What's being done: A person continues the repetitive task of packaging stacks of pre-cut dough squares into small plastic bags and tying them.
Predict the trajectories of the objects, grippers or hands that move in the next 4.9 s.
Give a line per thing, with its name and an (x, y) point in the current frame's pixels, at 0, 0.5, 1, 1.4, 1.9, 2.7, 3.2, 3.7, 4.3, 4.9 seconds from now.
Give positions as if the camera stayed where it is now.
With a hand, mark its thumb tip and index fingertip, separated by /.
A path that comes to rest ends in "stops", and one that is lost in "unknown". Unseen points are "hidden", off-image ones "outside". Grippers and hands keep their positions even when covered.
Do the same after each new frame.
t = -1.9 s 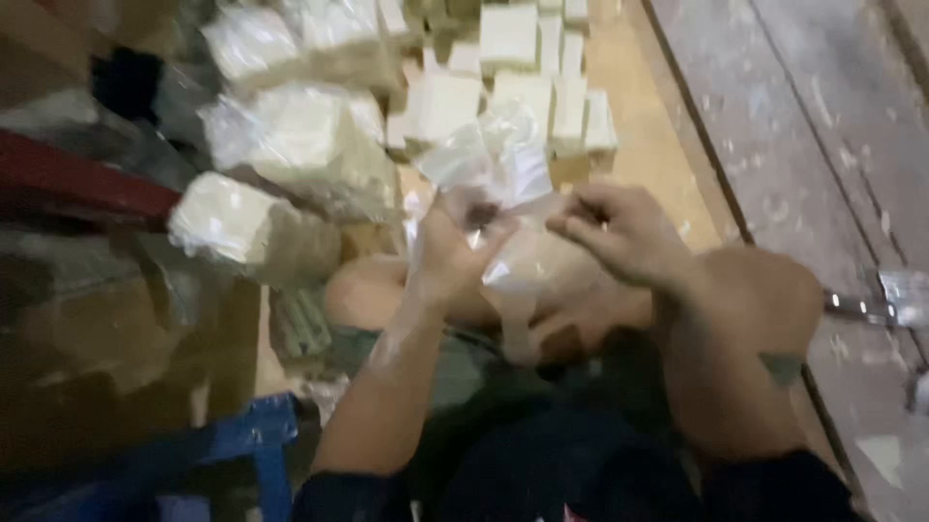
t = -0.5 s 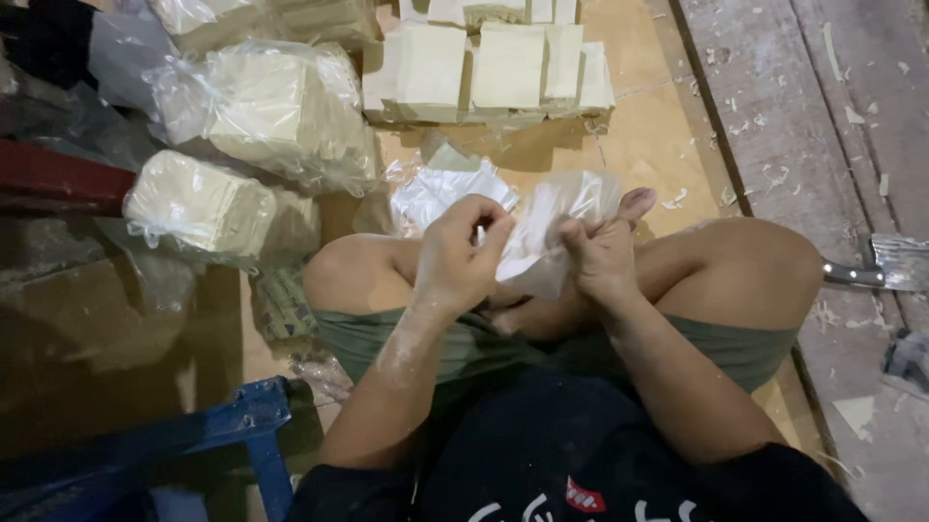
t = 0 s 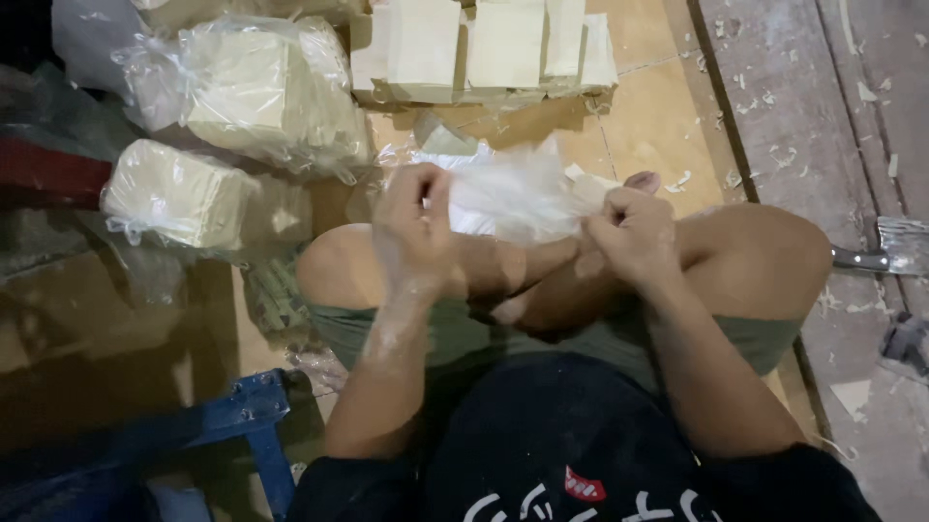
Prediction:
small clear plastic bag: (515, 196) (543, 181) (529, 191) (535, 191) (536, 173) (491, 162) (518, 173) (515, 188) (514, 197) (496, 194)
stack of dough squares: (424, 43) (424, 43) (424, 35) (410, 40) (558, 200) (494, 148) (520, 183) (513, 191) (513, 208) (495, 200)
left hand: (441, 173)/(448, 181) (419, 55)/(397, 45) (442, 41)/(404, 41) (435, 58)/(389, 36) (569, 238)/(520, 199) (497, 190)/(492, 182) (505, 140)/(491, 101) (465, 178)/(506, 146) (523, 163)/(518, 142) (526, 150)/(532, 159)
right hand: (590, 216)/(604, 229) (591, 171)/(580, 163) (563, 184)/(563, 198) (565, 182)/(574, 171) (595, 161)/(582, 186) (513, 247)/(518, 255) (538, 196)/(533, 215) (552, 177)/(550, 198) (522, 161)/(518, 129) (520, 164)/(525, 155)

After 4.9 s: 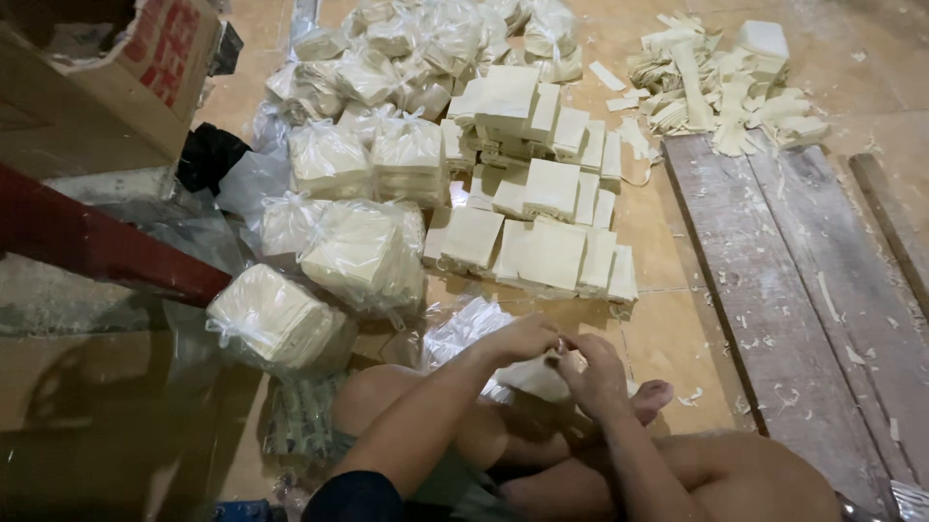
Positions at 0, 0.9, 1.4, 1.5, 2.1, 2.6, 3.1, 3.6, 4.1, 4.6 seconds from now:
small clear plastic bag: (534, 373) (543, 354) (547, 360) (546, 361) (560, 355) (560, 367) (555, 355) (559, 355) (523, 308) (326, 241)
stack of dough squares: (534, 378) (543, 356) (546, 364) (545, 364) (561, 362) (560, 372) (555, 362) (559, 357) (523, 308) (326, 241)
left hand: (567, 343)/(570, 350) (537, 381)/(547, 327) (533, 335)/(530, 329) (512, 332)/(515, 329) (553, 338)/(563, 335) (560, 343)/(549, 350) (553, 336)/(549, 337) (548, 376)/(559, 333) (528, 314)/(509, 299) (316, 239)/(280, 237)
right hand: (559, 351)/(564, 345) (552, 332)/(554, 331) (587, 338)/(586, 344) (595, 341)/(603, 344) (558, 336)/(547, 311) (557, 336)/(557, 327) (576, 331)/(579, 341) (552, 373)/(571, 359) (579, 316)/(569, 328) (522, 388)/(521, 355)

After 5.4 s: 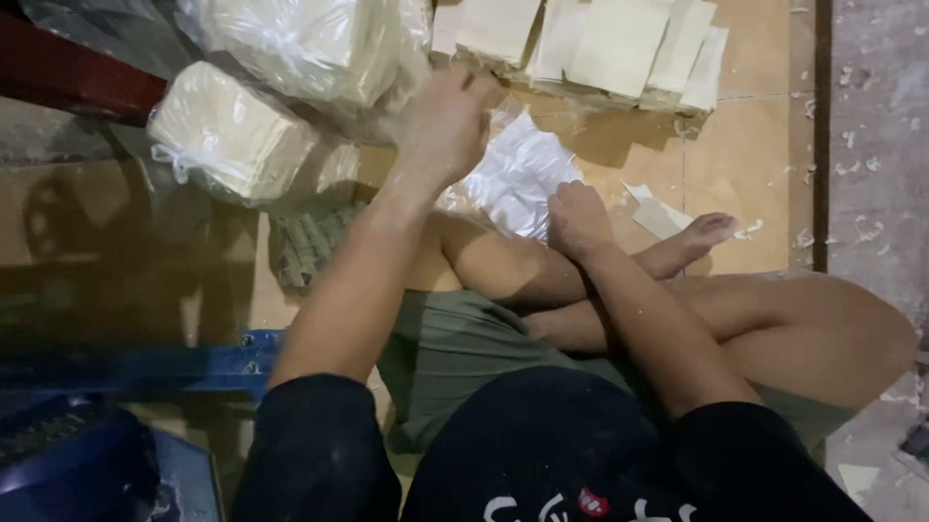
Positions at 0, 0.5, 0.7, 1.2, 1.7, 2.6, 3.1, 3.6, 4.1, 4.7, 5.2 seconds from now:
small clear plastic bag: hidden hidden (541, 170) (600, 128) (658, 139) (677, 265) (653, 195) (661, 187) (635, 174) (652, 189) (714, 260)
stack of dough squares: (498, 29) (498, 29) (498, 29) (498, 29) (498, 29) (498, 29) (498, 29) (498, 29) (517, 21) (546, 121) (702, 260)
left hand: (471, 112)/(497, 96) (509, 144)/(509, 147) (516, 147)/(509, 145) (550, 88)/(557, 87) (534, 46)/(498, 74) (633, 265)/(634, 262) (545, 165)/(530, 173) (503, 6)/outside (530, 8)/outside (540, 121)/(519, 41) (681, 301)/(728, 232)
right hand: (553, 219)/(557, 216) (572, 206)/(581, 181) (570, 191)/(586, 156) (603, 188)/(606, 184) (795, 222)/(742, 168) (671, 246)/(689, 255) (792, 205)/(791, 174) (684, 189)/(712, 212) (678, 188)/(672, 187) (671, 183)/(690, 238) (777, 207)/(736, 267)

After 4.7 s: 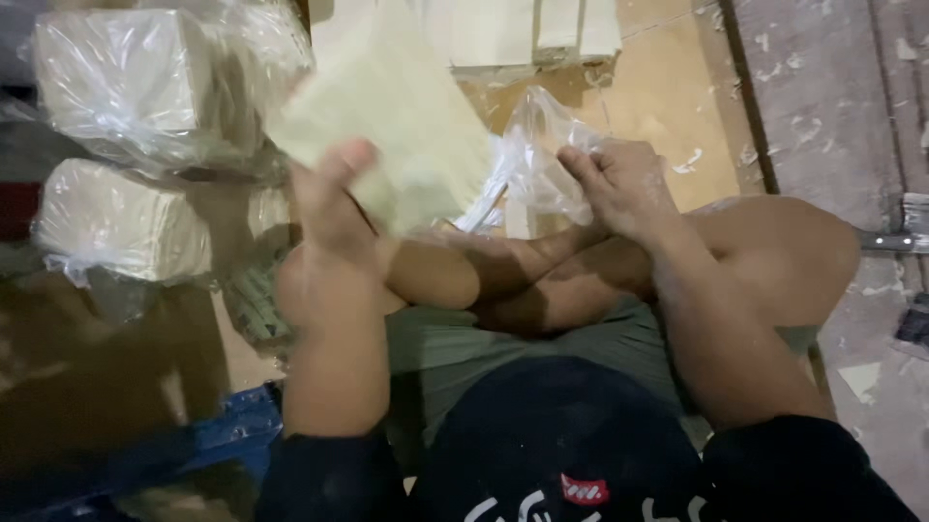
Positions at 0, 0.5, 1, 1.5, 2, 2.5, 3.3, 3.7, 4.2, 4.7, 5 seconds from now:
small clear plastic bag: (549, 157) (609, 221) (483, 132) (525, 147) (523, 163) (508, 174) (502, 179) (516, 166) (502, 150) stops
stack of dough squares: (385, 130) (586, 230) (483, 136) (532, 142) (524, 166) (509, 179) (503, 184) (516, 172) (502, 154) stops
left hand: (367, 137)/(323, 60) (577, 272)/(591, 195) (471, 131)/(457, 121) (515, 132)/(513, 129) (486, 143)/(508, 142) (499, 142)/(532, 111) (525, 136)/(525, 146) (522, 140)/(521, 139) (507, 185)/(500, 121) (458, 129)/(455, 131) (467, 124)/(464, 129)
right hand: (564, 147)/(601, 195) (649, 151)/(632, 220) (557, 216)/(569, 224) (514, 215)/(511, 236) (554, 173)/(550, 188) (516, 171)/(530, 181) (526, 141)/(528, 133) (562, 118)/(557, 126) (515, 126)/(518, 122) (561, 116)/(571, 120) (530, 138)/(536, 137)

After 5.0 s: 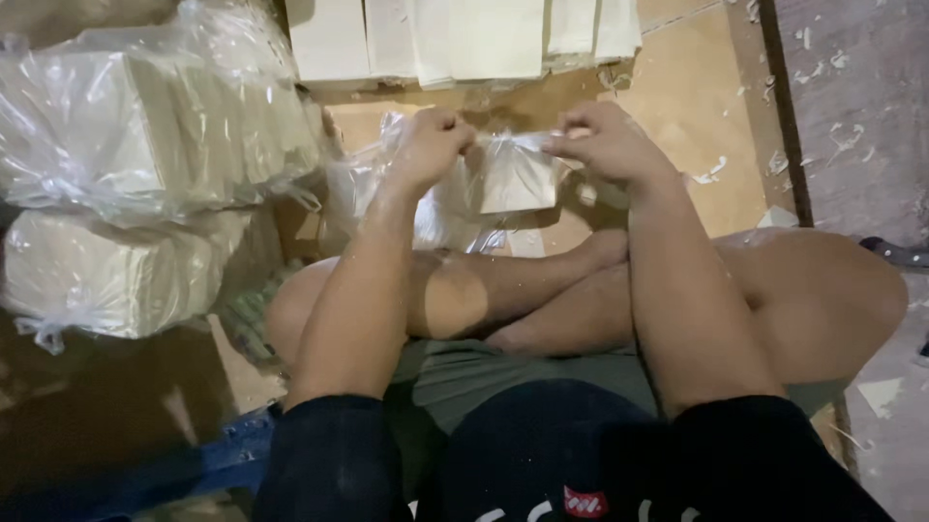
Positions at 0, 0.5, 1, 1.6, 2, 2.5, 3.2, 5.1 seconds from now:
small clear plastic bag: (514, 170) (522, 181) (513, 178) (527, 159) (501, 166) outside (32, 276) (32, 276)
stack of dough squares: (514, 174) (524, 186) (515, 183) (527, 162) (501, 166) outside (33, 273) (33, 273)
left hand: (469, 133)/(466, 138) (517, 135)/(520, 119) (509, 122)/(509, 135) (516, 189)/(515, 134) (499, 195)/(477, 146) outside (121, 285)/(91, 270) (357, 314)/(397, 293)
right hand: (541, 155)/(548, 153) (519, 140)/(503, 107) (519, 139)/(522, 139) (518, 183)/(540, 139) (548, 124)/(536, 106) (493, 183)/(510, 158) (532, 187)/(546, 149) (702, 338)/(627, 373)

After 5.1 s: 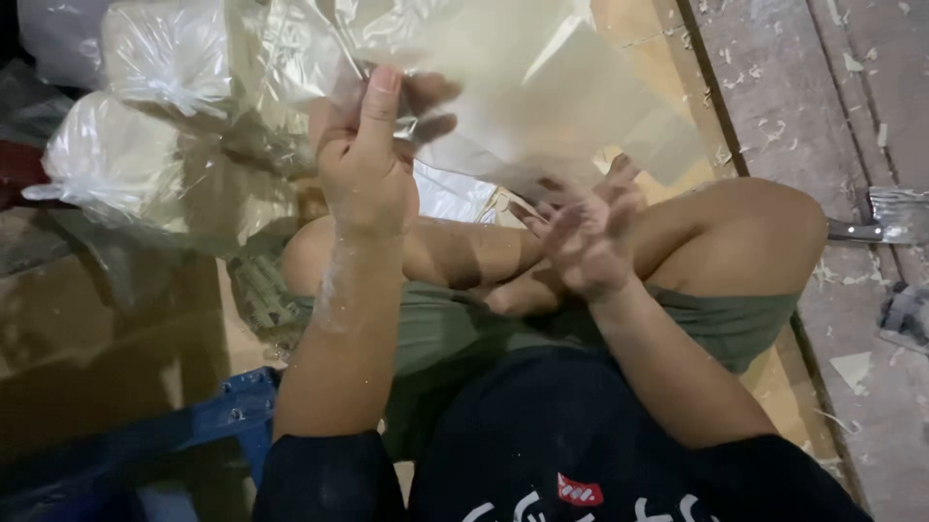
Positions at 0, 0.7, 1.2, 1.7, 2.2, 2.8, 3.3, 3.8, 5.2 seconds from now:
small clear plastic bag: (493, 87) (532, 149) (507, 162) (528, 170) (521, 172) (538, 161) (551, 165) (554, 194) (512, 144)
stack of dough squares: (362, 51) (362, 51) (362, 51) (362, 51) (368, 66) (366, 20) (442, 134) (549, 187) (511, 146)
left hand: (387, 74)/(413, 74) (528, 190)/(493, 148) (446, 140)/(450, 139) (382, 28)/(357, 7) (379, 35)/(363, 45) (376, 35)/outside (451, 145)/(392, 108) (519, 229)/(541, 163) (460, 128)/(488, 110)
right hand: (642, 188)/(586, 220) (515, 154)/(531, 179) (569, 178)/(584, 188) (578, 149)/(564, 132) (548, 167)/(559, 164) (556, 147)/(567, 160) (574, 134)/(577, 155) (567, 146)/(573, 169) (541, 143)/(543, 164)

